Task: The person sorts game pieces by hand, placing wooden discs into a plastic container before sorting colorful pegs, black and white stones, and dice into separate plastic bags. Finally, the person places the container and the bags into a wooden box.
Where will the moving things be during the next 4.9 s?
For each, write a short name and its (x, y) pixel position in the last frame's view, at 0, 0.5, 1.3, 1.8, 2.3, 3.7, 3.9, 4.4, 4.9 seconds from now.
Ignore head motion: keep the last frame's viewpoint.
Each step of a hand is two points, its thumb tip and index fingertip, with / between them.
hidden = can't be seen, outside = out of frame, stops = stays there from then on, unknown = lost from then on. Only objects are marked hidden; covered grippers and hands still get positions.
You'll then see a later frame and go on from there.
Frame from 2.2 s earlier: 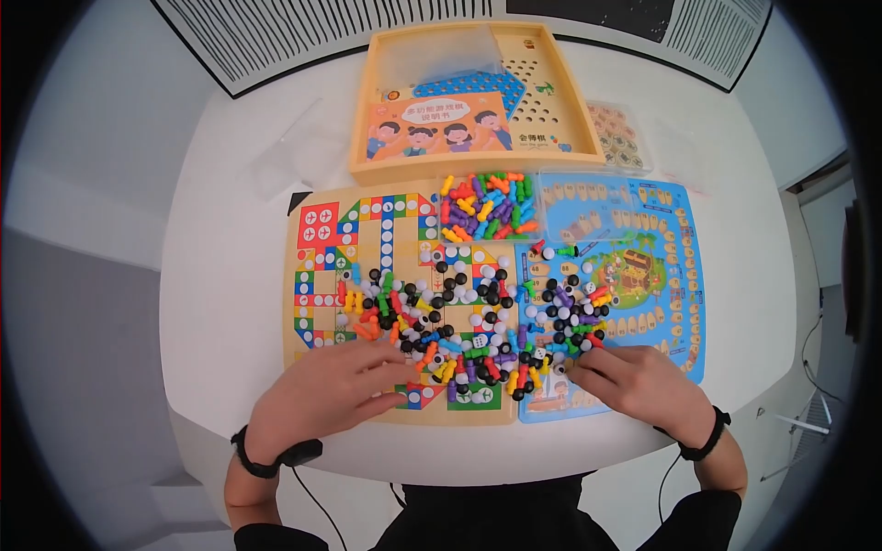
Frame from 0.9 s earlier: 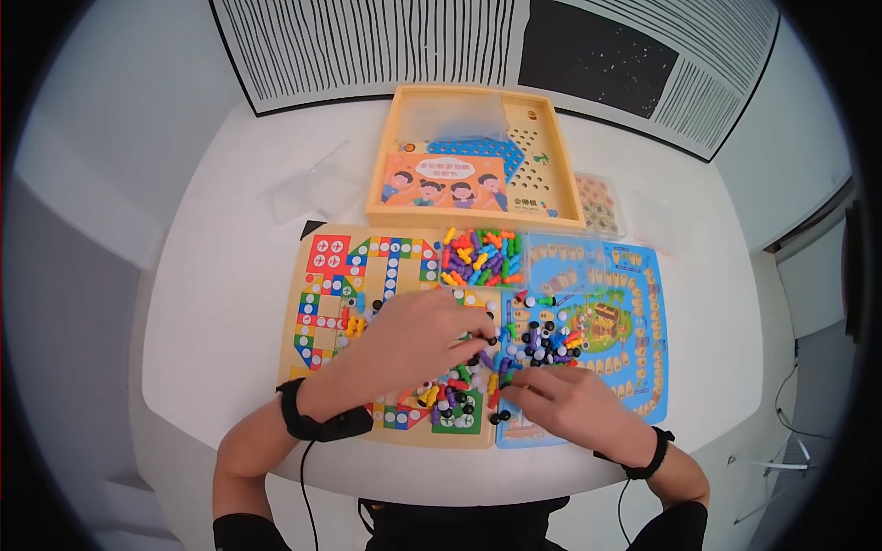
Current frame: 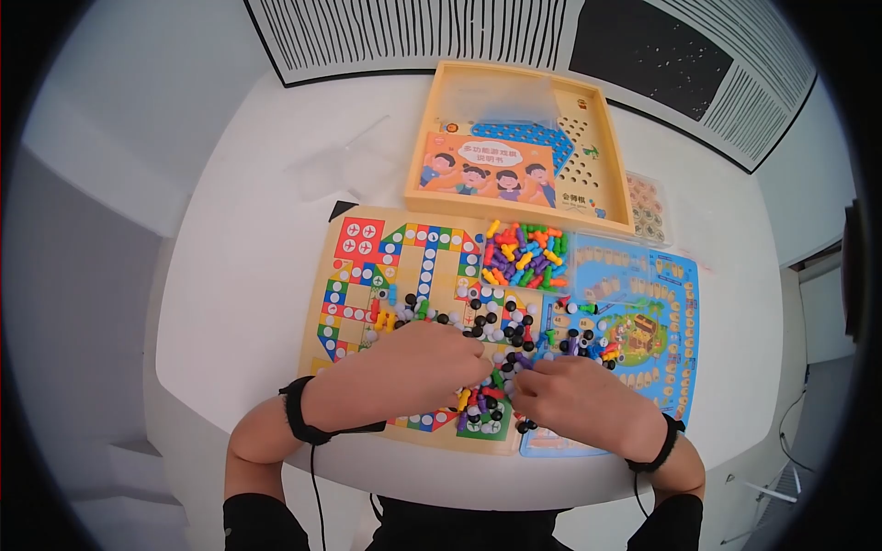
yellow peg: (526, 388) (526, 388) (555, 327) (540, 255) (540, 255) hidden hidden hidden hidden
purple peg: hidden hidden hidden hidden hidden hidden (524, 340) (498, 224) (498, 224)
purple peg: hidden hidden hidden hidden hidden hidden (586, 345) (565, 339) hidden
left hand: (449, 397)/(462, 377) (445, 382)/(453, 369) (523, 300)/(525, 278) (501, 375)/(506, 364) (489, 379)/(498, 365) (510, 370)/(518, 358) (520, 348)/(526, 334) (469, 333)/(484, 306) (455, 377)/(464, 349)
right hand: (538, 406)/(531, 400) (577, 311)/(573, 288) (574, 332)/(571, 320) (551, 374)/(542, 359) (549, 362)/(545, 356) (588, 296)/(608, 285) (602, 338)/(606, 319) (581, 344)/(572, 327) (565, 335)/(577, 318)

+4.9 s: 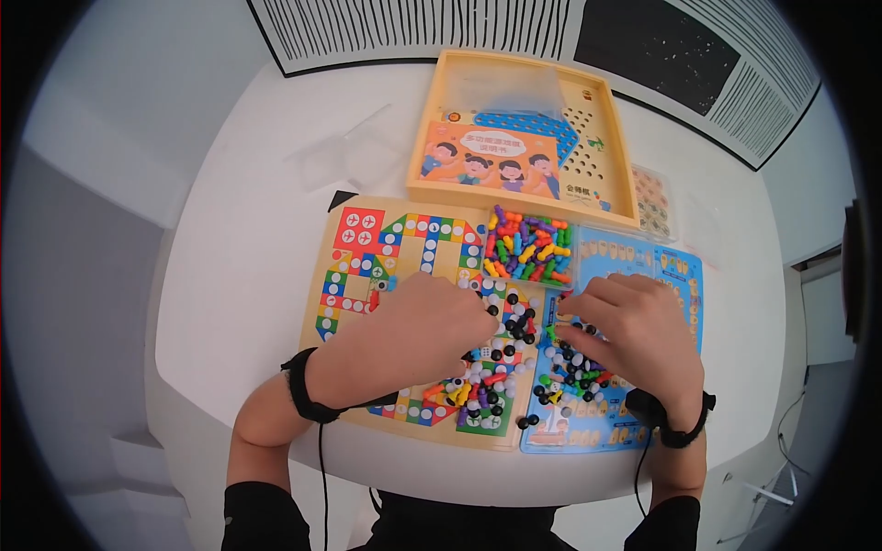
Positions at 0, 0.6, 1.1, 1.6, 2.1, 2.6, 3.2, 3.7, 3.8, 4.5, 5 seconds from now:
light blue peg: hidden hidden hidden hidden (474, 338) (486, 323) hidden hidden hidden hidden hidden
purple peg: hidden hidden hidden hidden hidden hidden (474, 394) (474, 394) (474, 394) (517, 341) (547, 296)
left hand: (455, 371)/(464, 342) (512, 282)/(512, 261) (475, 358)/(486, 335) (478, 351)/(478, 330) (470, 350)/(475, 330) (474, 337)/(479, 324) (471, 324)/(477, 289) (429, 385)/(445, 357) (428, 398)/(440, 377) (451, 385)/(456, 377) (453, 385)/(460, 374)
right hand: (568, 330)/(580, 312) (579, 332)/(599, 319) (559, 274)/(560, 255) (570, 271)/(570, 253) (527, 375)/(520, 360) (508, 386)/(509, 374) (613, 290)/(614, 273) (560, 375)/(546, 351) (559, 383)/(545, 359) (481, 420)/(476, 414) (546, 336)/(541, 323)

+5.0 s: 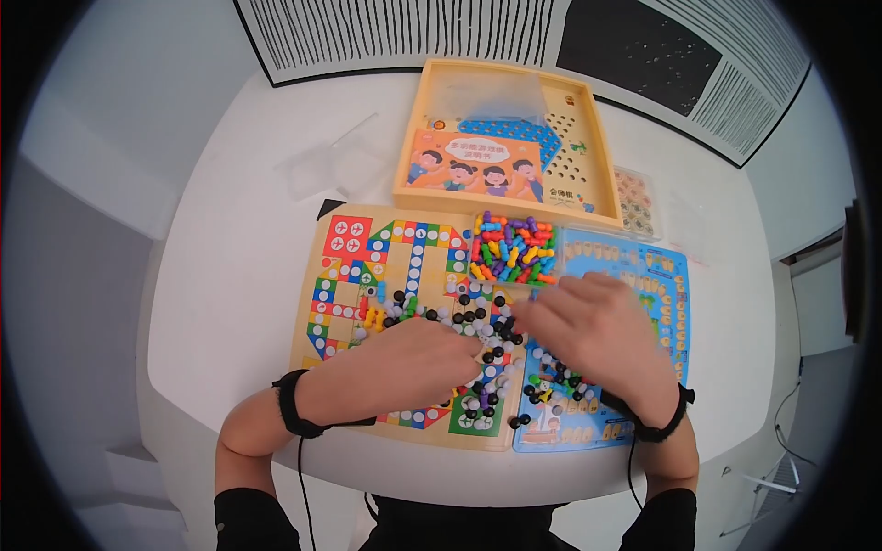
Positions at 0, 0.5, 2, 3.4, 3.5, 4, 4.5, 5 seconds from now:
orange peg: hidden hidden hidden (325, 407) (316, 400) (379, 363) hidden hidden
left hand: (444, 388)/(451, 376) (458, 393)/(457, 376) (389, 348)/(402, 329) (327, 416)/(326, 402) (322, 411)/(320, 398) (383, 371)/(383, 354) (465, 298)/(464, 266) (404, 330)/(422, 311)
right hand: (534, 334)/(527, 322) (587, 368)/(579, 345) (585, 303)/(596, 288) (372, 399)/(350, 392) (378, 400)/(359, 396) (548, 294)/(534, 266) (629, 262)/(631, 235) (582, 295)/(584, 264)

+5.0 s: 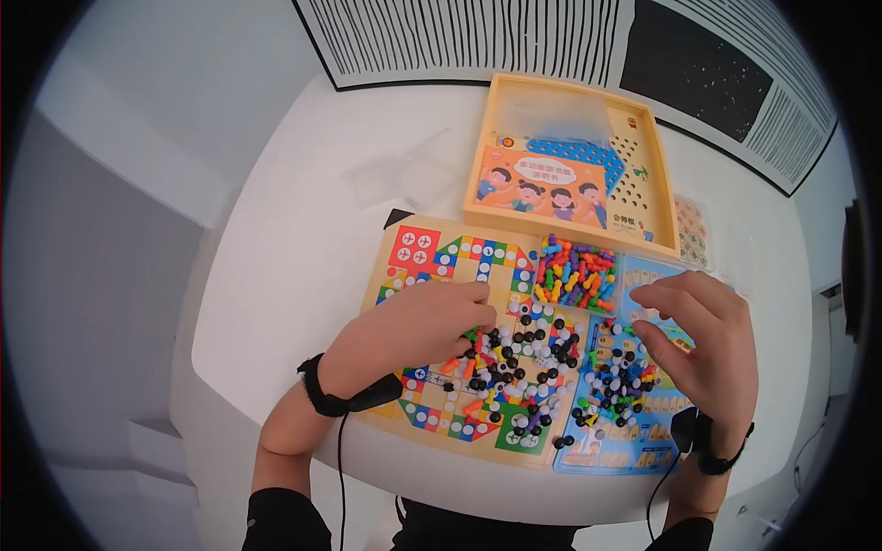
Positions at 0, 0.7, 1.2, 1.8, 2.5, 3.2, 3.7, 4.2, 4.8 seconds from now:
green peg: (470, 335) (506, 311) (506, 311) (506, 323) (542, 286) hidden hidden hidden hidden
left hand: (465, 345)/(484, 328) (513, 300)/(524, 264) (426, 334)/(435, 313) (445, 345)/(451, 328) (478, 304)/(475, 300) (501, 272)/(512, 253) (594, 279)/(599, 261) (459, 366)/(473, 332) (466, 369)/(471, 356)
right hand: (641, 327)/(646, 298) (657, 320)/(668, 300) (532, 332)/(515, 317) (533, 334)/(522, 322) (554, 299)/(548, 283) (577, 317)/(568, 296) (689, 277)/(693, 255) (653, 297)/(655, 284) (645, 312)/(646, 293)

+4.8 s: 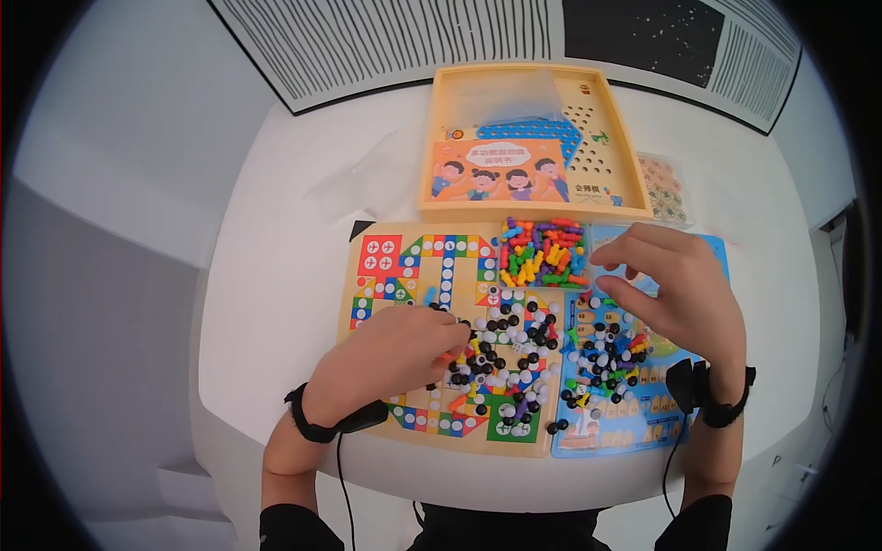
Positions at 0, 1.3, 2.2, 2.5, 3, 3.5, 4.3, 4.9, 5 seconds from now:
left hand: (442, 366)/(444, 352) (446, 370)/(446, 351) (416, 380)/(422, 360) (415, 378)/(421, 365) (414, 377)/(423, 366) (549, 281)/(565, 256) (454, 356)/(468, 320) (469, 356)/(472, 333) (467, 359)/(468, 338)
right hand: (612, 281)/(610, 261) (566, 356)/(556, 332) (572, 352)/(562, 325) (569, 353)/(564, 330) (590, 331)/(586, 309) (633, 304)/(630, 275) (625, 329)/(618, 307) (597, 378)/(602, 377) (605, 376)/(605, 382)

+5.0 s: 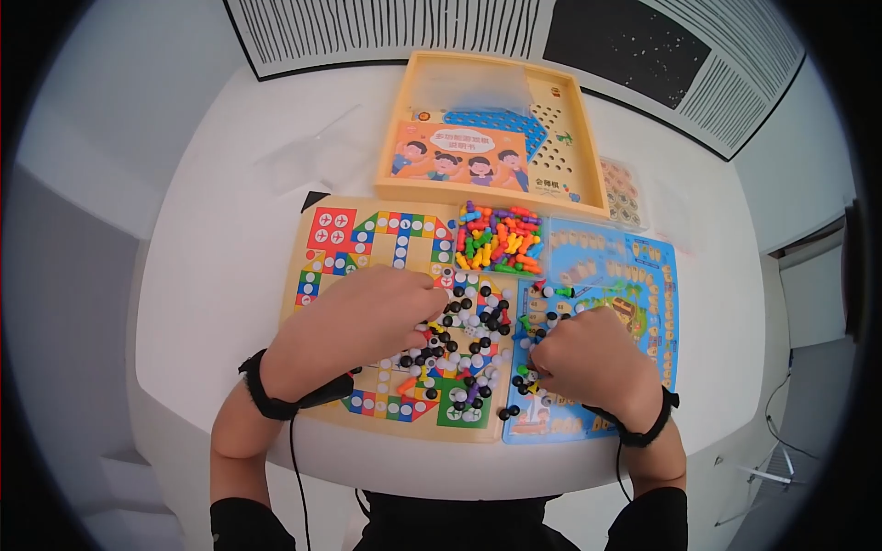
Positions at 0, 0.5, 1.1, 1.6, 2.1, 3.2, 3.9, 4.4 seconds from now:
orange peg: (408, 384) hidden hidden (475, 248) hidden hidden hidden hidden
red peg: hidden hidden hidden hidden hidden hidden (583, 351) (592, 326)
left hand: (420, 340)/(422, 318) (396, 373)/(402, 367) (411, 378)/(414, 375) (463, 261)/(473, 243) (431, 262)/(440, 242) (444, 249)/(446, 222) (394, 325)/(395, 302) (424, 347)/(422, 333)
right hand: (558, 364)/(558, 369) (558, 366)/(556, 368) (560, 253)/(560, 241) (575, 261)/(580, 250) (597, 352)/(594, 336) (561, 273)/(562, 254) (587, 295)/(591, 272) (594, 334)/(588, 317)

